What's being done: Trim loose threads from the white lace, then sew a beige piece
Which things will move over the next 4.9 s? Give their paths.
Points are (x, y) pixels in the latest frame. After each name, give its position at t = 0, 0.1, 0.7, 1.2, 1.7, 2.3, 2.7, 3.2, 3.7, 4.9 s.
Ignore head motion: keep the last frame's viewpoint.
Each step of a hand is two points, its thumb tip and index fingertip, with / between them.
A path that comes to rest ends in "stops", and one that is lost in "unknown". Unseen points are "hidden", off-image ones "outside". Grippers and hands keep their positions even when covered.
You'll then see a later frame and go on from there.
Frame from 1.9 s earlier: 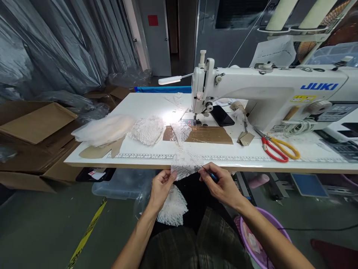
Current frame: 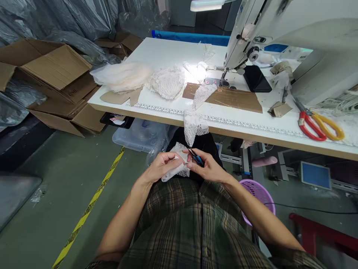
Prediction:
blue thread snips: (196, 158) (195, 159) (196, 157) (198, 150) (201, 144) (197, 191) (186, 152) (187, 152) (189, 153) (204, 159)
white lace piece: (175, 169) (176, 171) (179, 170) (177, 171) (181, 162) hidden hidden hidden hidden hidden
white lace piece: (194, 127) (194, 127) (194, 127) (194, 127) (194, 126) (184, 177) (181, 164) (180, 163) (178, 166) (181, 168)
white lace piece: (204, 93) (204, 93) (204, 93) (204, 93) (204, 93) (198, 125) stops
left hand: (184, 162)/(183, 167) (186, 166)/(185, 169) (188, 167)/(185, 171) (185, 167)/(183, 172) (182, 153)/(180, 144) (192, 162)/(193, 155) (187, 157)/(188, 156) (187, 157)/(183, 161) (186, 157)/(184, 161) (190, 143)/(188, 148)
right hand: (186, 165)/(181, 156) (185, 169)/(181, 161) (187, 162)/(188, 165) (185, 164)/(189, 174) (188, 145)/(190, 143) (189, 197)/(187, 195) (190, 151)/(188, 161) (186, 155)/(186, 164) (189, 157)/(185, 163) (194, 160)/(198, 163)

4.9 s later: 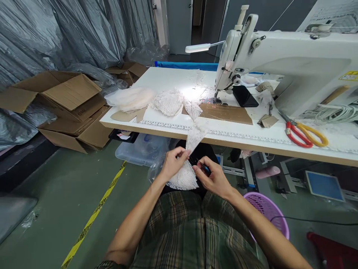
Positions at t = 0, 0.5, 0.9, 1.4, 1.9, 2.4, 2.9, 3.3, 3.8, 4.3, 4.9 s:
blue thread snips: (205, 168) (203, 171) (204, 180) (199, 174) (194, 169) (190, 164) (201, 152) (196, 202) hidden hidden (196, 163)
white lace piece: (195, 137) (197, 172) (196, 183) (186, 179) (186, 177) (185, 176) (185, 175) hidden hidden hidden hidden
white lace piece: (192, 109) (196, 130) (187, 143) (186, 145) (187, 142) (189, 138) (189, 140) (186, 180) (184, 176) stops
white lace piece: hidden (206, 114) (206, 114) (206, 114) (206, 114) (206, 114) (206, 114) (200, 140) (199, 137) stops
left hand: (190, 154)/(189, 159) (196, 179)/(193, 169) (193, 174)/(191, 173) (188, 171)/(189, 172) (187, 170)/(187, 174) (188, 169)/(188, 173) (185, 170)/(183, 159) (183, 153)/(193, 156) (190, 168)/(191, 167) stops
right hand: (195, 169)/(199, 172) (196, 171)/(196, 174) (197, 179)/(193, 182) (189, 167)/(190, 176) (189, 165)/(189, 175) (188, 171)/(190, 178) (192, 152)/(195, 156) (190, 206)/(190, 208) (201, 170)/(197, 178) (191, 161)/(192, 169) (188, 168)/(190, 169)

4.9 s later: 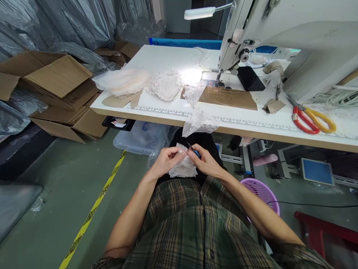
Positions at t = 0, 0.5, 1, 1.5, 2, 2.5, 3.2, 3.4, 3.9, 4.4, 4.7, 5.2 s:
blue thread snips: (195, 151) (196, 169) (204, 155) (203, 173) (228, 152) (230, 149) (229, 164) (257, 135) (252, 122) stops
red and yellow scissors: (308, 117) (308, 117) (308, 117) (308, 117) (308, 117) (308, 117) (308, 117) (308, 117) (303, 115) (301, 118) (319, 110) (220, 178)
white lace piece: (199, 123) (199, 123) (193, 151) (188, 179) (204, 154) (206, 151) (207, 151) (202, 144) (201, 152) (201, 155) stops
white lace piece: (194, 93) (194, 93) (193, 109) (192, 132) (195, 120) stops
left hand: (187, 155)/(190, 156) (182, 152)/(182, 144) (194, 168)/(192, 173) (190, 160)/(199, 158) (193, 146)/(190, 144) (192, 144)/(190, 143) (205, 145)/(194, 133) (205, 141)/(194, 128) (208, 154)/(199, 137) (203, 152)/(199, 138) (205, 151)/(200, 138) (207, 156)/(202, 141)
right hand: (187, 156)/(189, 158) (187, 175)/(190, 166) (192, 157)/(194, 153) (191, 177)/(193, 181) (214, 154)/(212, 156) (221, 149)/(211, 147) (219, 162)/(209, 161) (241, 135)/(231, 132) (303, 116)/(299, 113) (305, 123)/(311, 132) (316, 126)/(317, 127) (209, 177)/(205, 175)

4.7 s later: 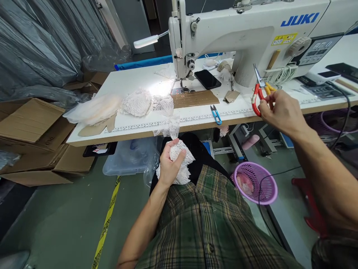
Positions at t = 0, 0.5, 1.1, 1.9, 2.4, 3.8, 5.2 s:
red and yellow scissors: (261, 91) (207, 170) (201, 169) (202, 171) (204, 173) stops
left hand: (185, 150)/(179, 140) (186, 154)/(180, 142) (185, 154)/(179, 142) (186, 154)/(179, 141) (186, 155)/(180, 143) stops
right hand: (262, 104)/(263, 105) (196, 172)/(193, 172) (190, 174)/(193, 171) (193, 174)/(198, 175) (193, 174)/(200, 178) (194, 170)/(199, 178) (194, 175)/(195, 175)

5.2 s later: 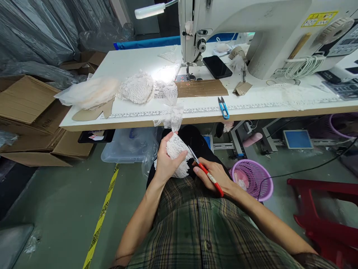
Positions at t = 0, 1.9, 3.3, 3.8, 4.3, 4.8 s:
blue thread snips: (223, 108) (223, 108) (179, 148) (174, 146) (176, 141) (179, 136)
red and yellow scissors: (205, 171) (247, 104) (250, 101) stops
white lace piece: (178, 149) (175, 158) (170, 163) (170, 162) (171, 163) (174, 162)
left hand: (187, 152)/(174, 133) (180, 154)/(173, 144) (172, 150)/(173, 152) (172, 150)/(172, 153) (173, 150)/(174, 153) (171, 154)/(167, 145)
right hand: (193, 171)/(194, 170) (241, 102)/(241, 97) (183, 144)/(186, 156) (175, 146)/(186, 156) (176, 145)/(182, 156) (170, 139)/(178, 138)

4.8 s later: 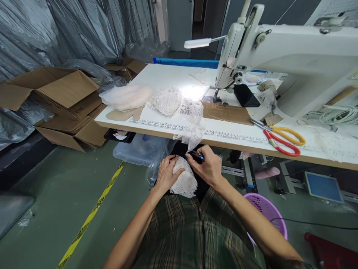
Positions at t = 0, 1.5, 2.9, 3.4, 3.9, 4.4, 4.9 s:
blue thread snips: (197, 155) (199, 172) (205, 156) (205, 174) (195, 171) (195, 174) (196, 176)
white lace piece: (192, 136) (186, 183) (184, 185) hidden hidden hidden hidden
white lace piece: (192, 111) (184, 145) (186, 141) (187, 178) (187, 184) (185, 182) (183, 185)
white lace piece: hidden (197, 113) (197, 113) (197, 134) (193, 144) (194, 139) (194, 139)
left hand: (182, 169)/(180, 159) (190, 177)/(190, 175) (192, 158)/(189, 152) (190, 171)/(187, 152) (192, 175)/(191, 172) (189, 172)/(189, 174) (189, 171)/(189, 172)
right hand: (188, 156)/(194, 156) (202, 173)/(193, 179) (197, 158)/(199, 159) (198, 174)/(192, 173) (200, 169)/(195, 179) (194, 166)/(192, 175) (188, 182)/(190, 182)

